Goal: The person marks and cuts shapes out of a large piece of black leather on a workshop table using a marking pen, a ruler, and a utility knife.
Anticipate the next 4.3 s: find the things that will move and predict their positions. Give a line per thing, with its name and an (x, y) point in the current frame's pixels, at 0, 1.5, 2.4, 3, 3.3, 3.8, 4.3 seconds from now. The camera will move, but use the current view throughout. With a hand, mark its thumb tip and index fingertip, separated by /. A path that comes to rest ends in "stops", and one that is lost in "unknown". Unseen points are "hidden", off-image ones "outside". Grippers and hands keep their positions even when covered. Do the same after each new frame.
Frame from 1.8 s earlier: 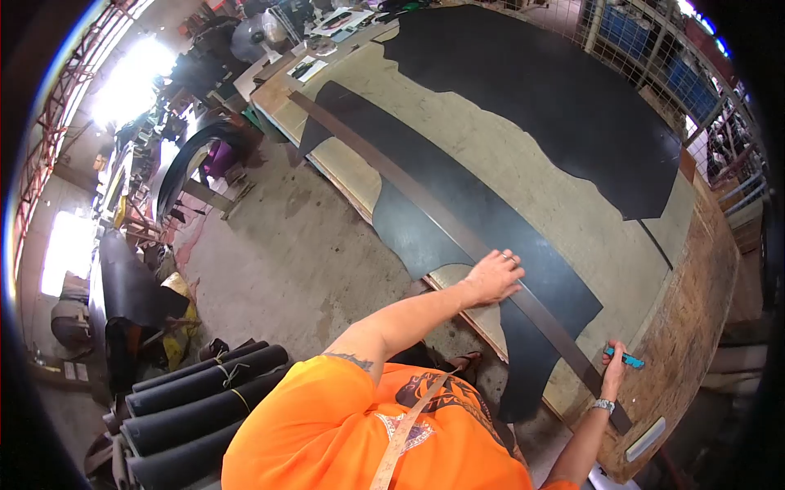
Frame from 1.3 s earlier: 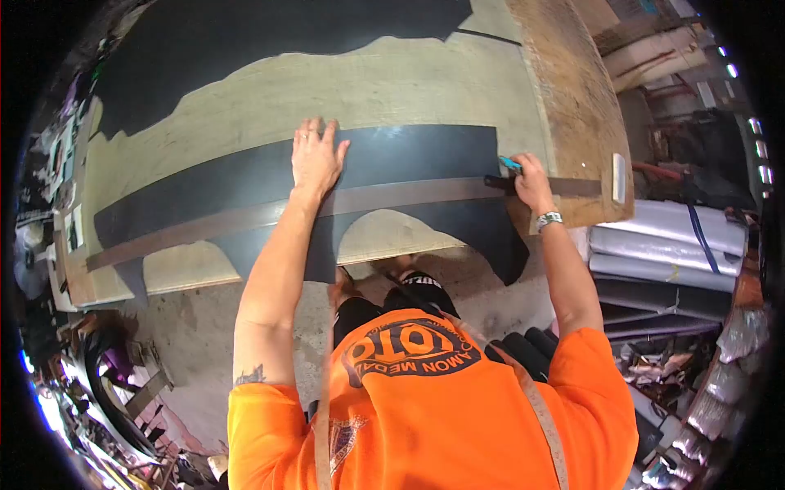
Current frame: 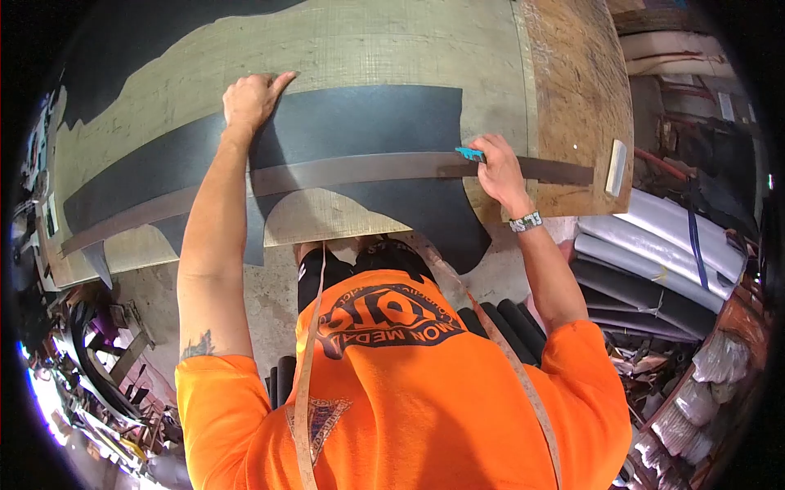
teal utility knife: (472, 154) (153, 77) (62, 227) (61, 226) (63, 233) (94, 209) (99, 209)
left hand: (295, 76)/(268, 91) (89, 262)/(106, 276) (97, 241)/(81, 250) (101, 241)/(83, 249) (103, 237)/(81, 248) (106, 233)/(82, 245) (182, 217)/(135, 229)
right hand: (483, 161)/(474, 149) (137, 83)/(160, 93) (63, 245)/(69, 234) (68, 241)/(70, 234) (69, 239)/(71, 236) (99, 226)/(101, 221) (104, 216)/(110, 208)

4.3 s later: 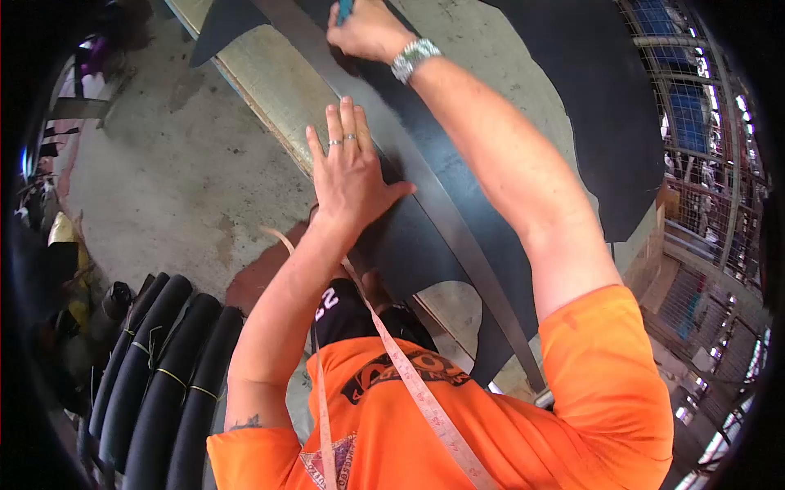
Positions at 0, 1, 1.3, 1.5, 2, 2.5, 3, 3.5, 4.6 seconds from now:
teal utility knife: (345, 10) (517, 271) (534, 316) (541, 338) (556, 359) (589, 359) outside outside outside
left hand: (408, 189)/(358, 108) (505, 333)/(486, 301) unknown
right hand: (337, 23)/(346, 29) (476, 209)/(475, 202) unknown

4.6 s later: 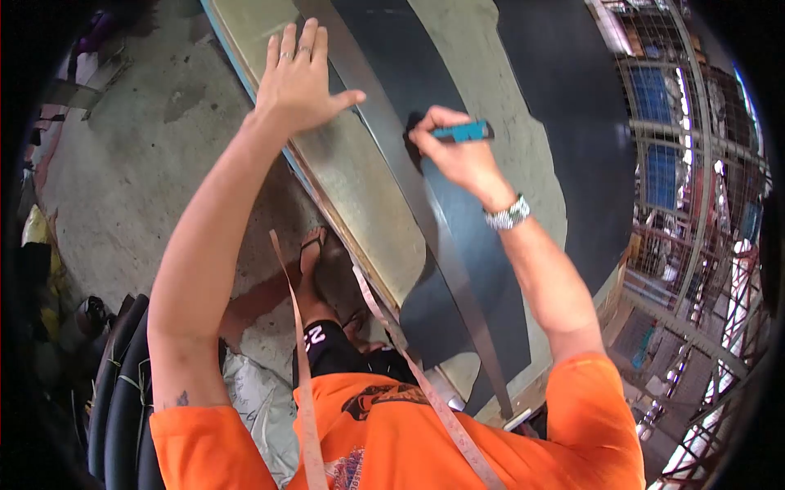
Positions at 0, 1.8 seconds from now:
left hand: (368, 113)/(326, 35) (491, 380)/(489, 368)
right hand: (415, 135)/(421, 139) (502, 339)/(501, 331)

